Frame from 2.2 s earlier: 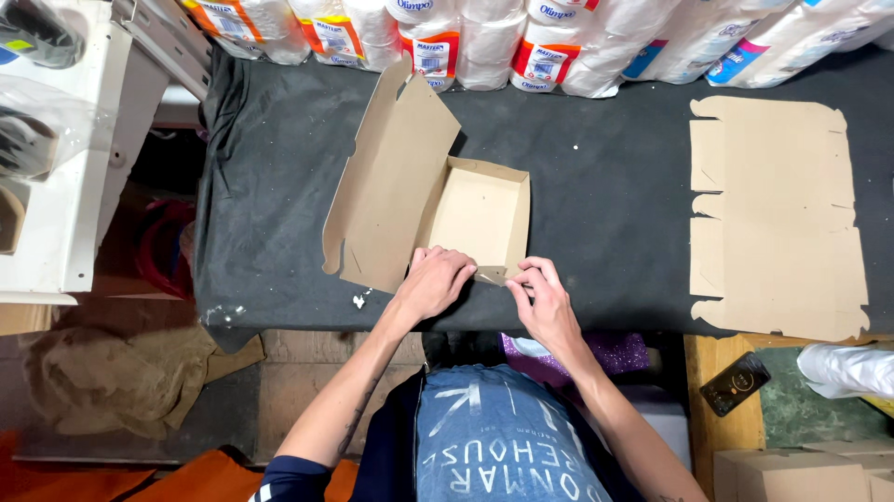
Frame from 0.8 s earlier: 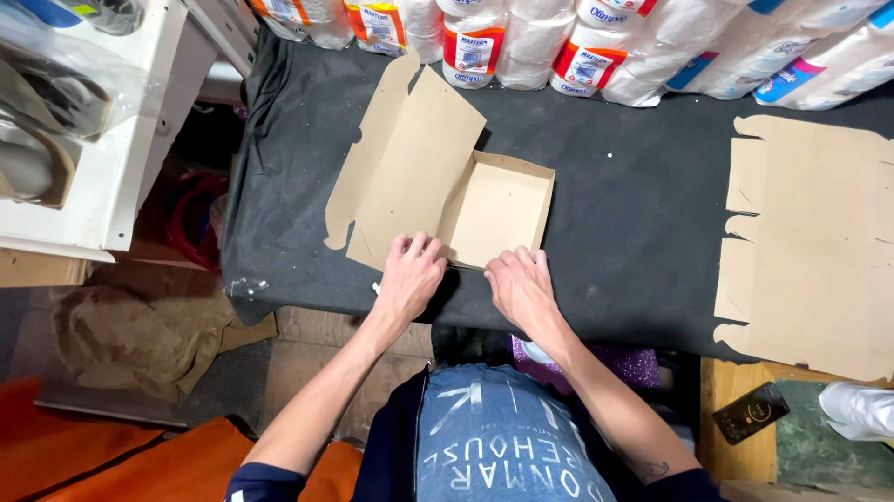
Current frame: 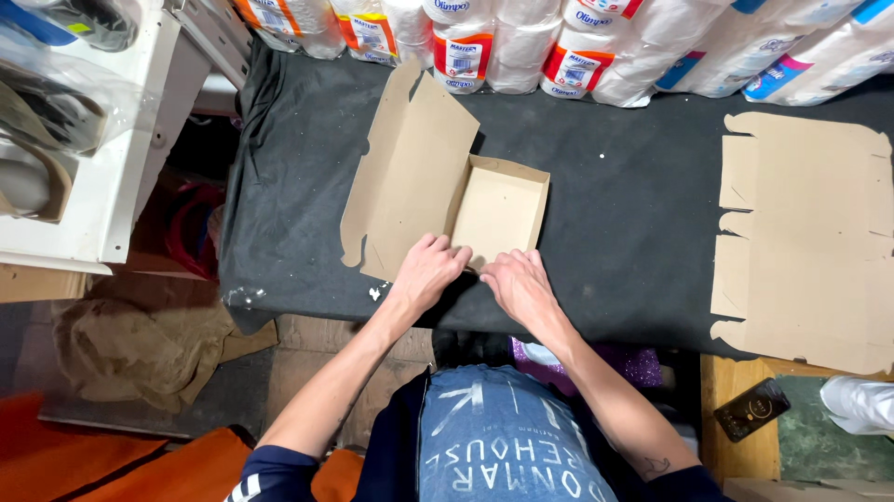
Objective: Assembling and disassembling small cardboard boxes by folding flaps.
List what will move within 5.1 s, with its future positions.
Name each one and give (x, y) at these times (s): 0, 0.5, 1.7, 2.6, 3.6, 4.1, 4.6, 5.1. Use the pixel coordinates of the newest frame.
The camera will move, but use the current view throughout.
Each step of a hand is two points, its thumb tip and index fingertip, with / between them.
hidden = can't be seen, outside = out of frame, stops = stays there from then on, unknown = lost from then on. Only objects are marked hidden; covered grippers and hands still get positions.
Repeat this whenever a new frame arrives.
left hand: (454, 266)/(455, 267) (431, 275)/(459, 254) (441, 271)/(457, 254) (450, 258)/(444, 261) (432, 265)/(428, 261) (433, 261)/(432, 256) (435, 261)/(435, 255) (439, 265)/(443, 260)
right hand: (483, 277)/(488, 284) (480, 277)/(486, 283) (473, 273)/(475, 275) (462, 277)/(471, 273) (464, 269)/(459, 265) (465, 263)/(465, 264) (458, 265)/(457, 261) (459, 269)/(463, 271)

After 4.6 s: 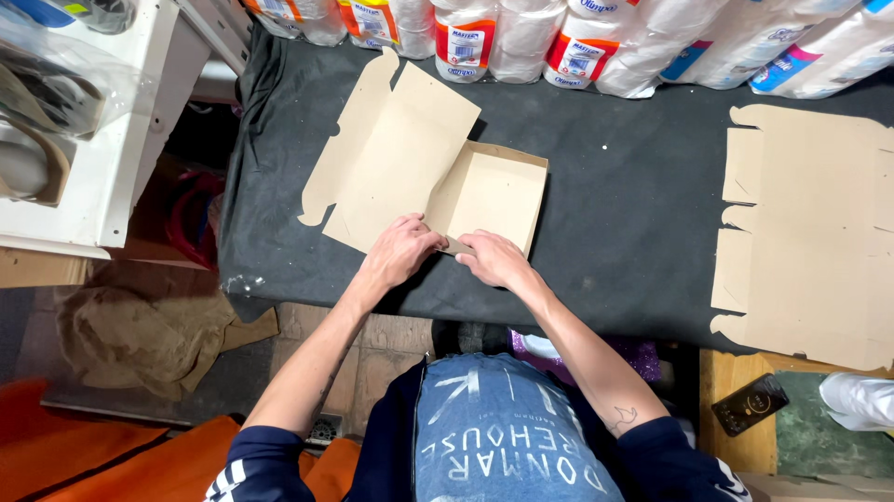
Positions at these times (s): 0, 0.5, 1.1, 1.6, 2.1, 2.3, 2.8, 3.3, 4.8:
brown cardboard box: (433, 172) (437, 170) (437, 172) (454, 171) (458, 166) (454, 168) (448, 193) (445, 207) (498, 187)
left hand: (436, 252)/(436, 245) (441, 256)/(444, 251) (428, 250)/(451, 229) (448, 255)/(479, 226) (447, 250)/(471, 230) (448, 250)/(461, 240) (405, 267)/(367, 282) (387, 256)/(346, 244) (452, 263)/(453, 259)
right hand: (459, 256)/(459, 252) (460, 260)/(464, 262) (463, 265)/(463, 261) (475, 266)/(480, 262) (479, 262)/(482, 263) (476, 265)/(477, 264) (440, 301)/(429, 276) (499, 286)/(485, 283) (481, 256)/(468, 249)

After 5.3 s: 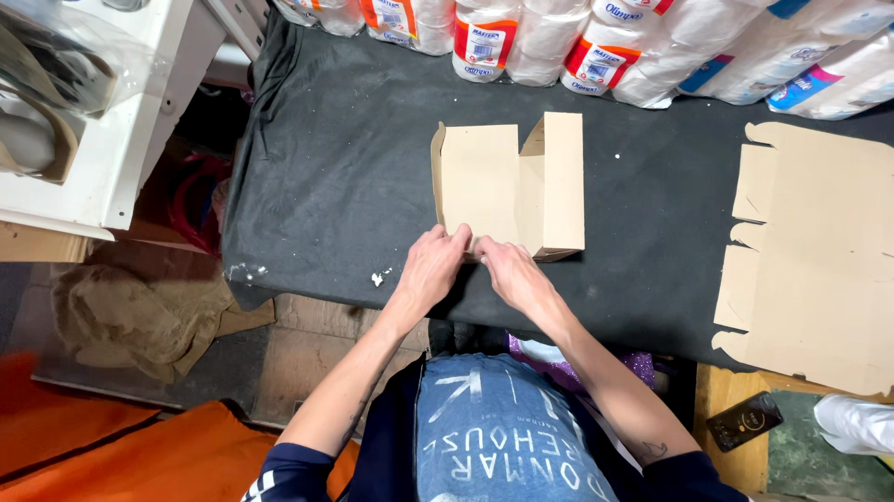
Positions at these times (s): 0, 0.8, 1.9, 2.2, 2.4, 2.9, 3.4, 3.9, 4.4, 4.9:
brown cardboard box: (511, 188) (462, 205) (498, 184) (499, 184) (495, 183) (493, 182) (493, 183) (511, 191) (511, 189) (522, 201)
left hand: (451, 262)/(458, 249) (478, 284)/(476, 282) (503, 255)/(495, 264) (501, 255)/(494, 262) (501, 257)/(495, 260) (500, 262)/(494, 264) (452, 221)/(413, 176) (516, 258)/(497, 225) (509, 252)/(504, 203) (513, 259)/(512, 230)
right hand: (487, 260)/(481, 259) (515, 280)/(488, 255) (527, 279)/(524, 275) (532, 277)/(529, 271) (529, 275)/(526, 267) (522, 271)/(533, 258) (525, 267)/(562, 230) (524, 256)/(559, 217) (514, 250)/(553, 208) (517, 257)/(561, 218)

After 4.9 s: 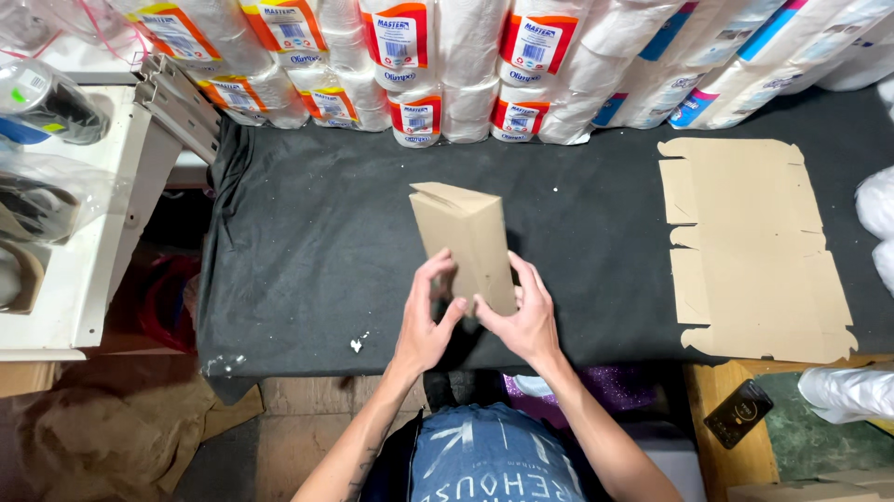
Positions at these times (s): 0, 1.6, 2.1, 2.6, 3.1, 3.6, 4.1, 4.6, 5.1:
brown cardboard box: (467, 248) outside outside outside hidden hidden hidden hidden hidden
foldable brown cardboard box blank: (751, 245) (751, 245) (749, 248) (787, 234) (579, 243) (452, 276) (461, 265) (466, 265) (470, 261)
right hand: (476, 298)/(509, 256) outside (754, 347)/(760, 362) (818, 312)/(819, 319) (654, 344)/(612, 331) (586, 293)/(563, 296) (459, 345)/(439, 316) (413, 341)/(402, 317) (415, 307)/(405, 306)

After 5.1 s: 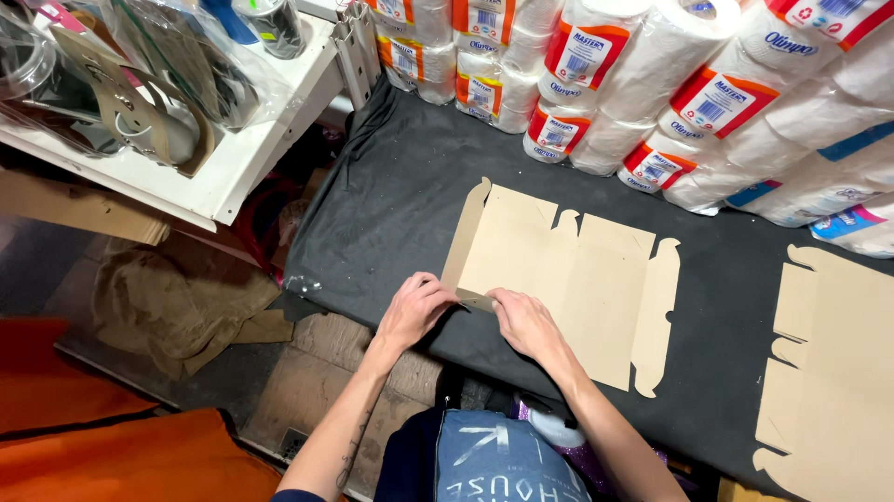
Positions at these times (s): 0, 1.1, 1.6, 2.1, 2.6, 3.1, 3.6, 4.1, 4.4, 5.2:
foldable brown cardboard box blank: (562, 283) (568, 284) (568, 281) (562, 281) (559, 272) (560, 273) (561, 268) (562, 273) (540, 265) (492, 268)
left hand: (449, 302)/(456, 301) (469, 303)/(472, 295) (470, 312)/(472, 292) (518, 304)/(511, 313) (514, 300)/(507, 312) (505, 299)/(501, 306) (505, 296)/(503, 304) (510, 308)/(504, 316) (518, 339)/(523, 331) (467, 378)/(490, 358)
right hand: (499, 303)/(487, 299) (494, 308)/(485, 304) (512, 341)/(514, 298) (549, 335)/(548, 323) (533, 320)/(542, 298) (528, 320)/(542, 293) (511, 311)/(520, 283) (531, 325)/(540, 308) (506, 383)/(519, 379) (574, 292)/(563, 285)

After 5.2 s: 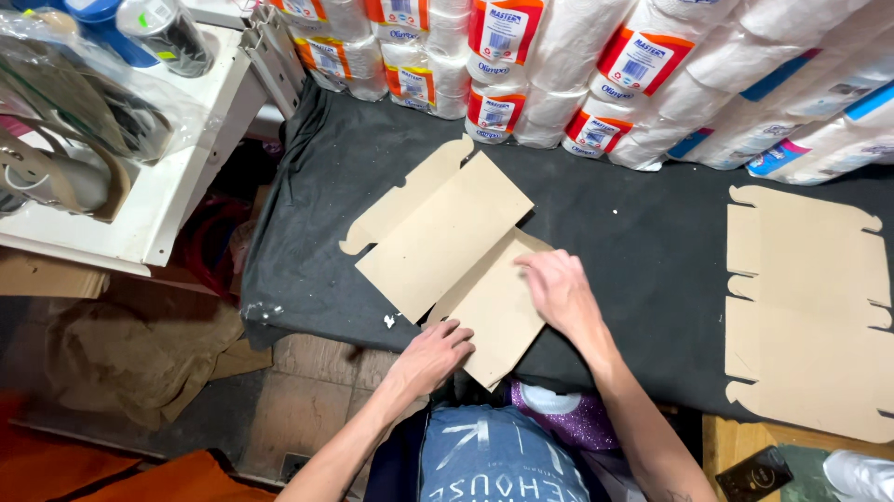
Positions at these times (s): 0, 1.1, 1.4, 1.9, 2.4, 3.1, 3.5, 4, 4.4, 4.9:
foldable brown cardboard box blank: (454, 258) (464, 243) (468, 240) (463, 243) (462, 238) (463, 237) (467, 241) (472, 234) (515, 248) (509, 250)
left hand: (446, 373)/(465, 349) (525, 299)/(520, 307) (526, 300)/(522, 311) (526, 306)/(519, 309) (457, 346)/(469, 300) (467, 295)/(466, 293) (475, 300)/(479, 299) (466, 304)/(481, 291) (443, 336)/(457, 303) (479, 325)/(483, 315)
right hand: (533, 270)/(521, 266) (559, 322)/(551, 321) (562, 314)/(556, 309) (544, 315)/(547, 299) (508, 307)/(511, 311) (512, 308)/(510, 308) (511, 308)/(507, 308) (515, 308)/(511, 315) (560, 310)/(542, 297) (505, 334)/(496, 321)

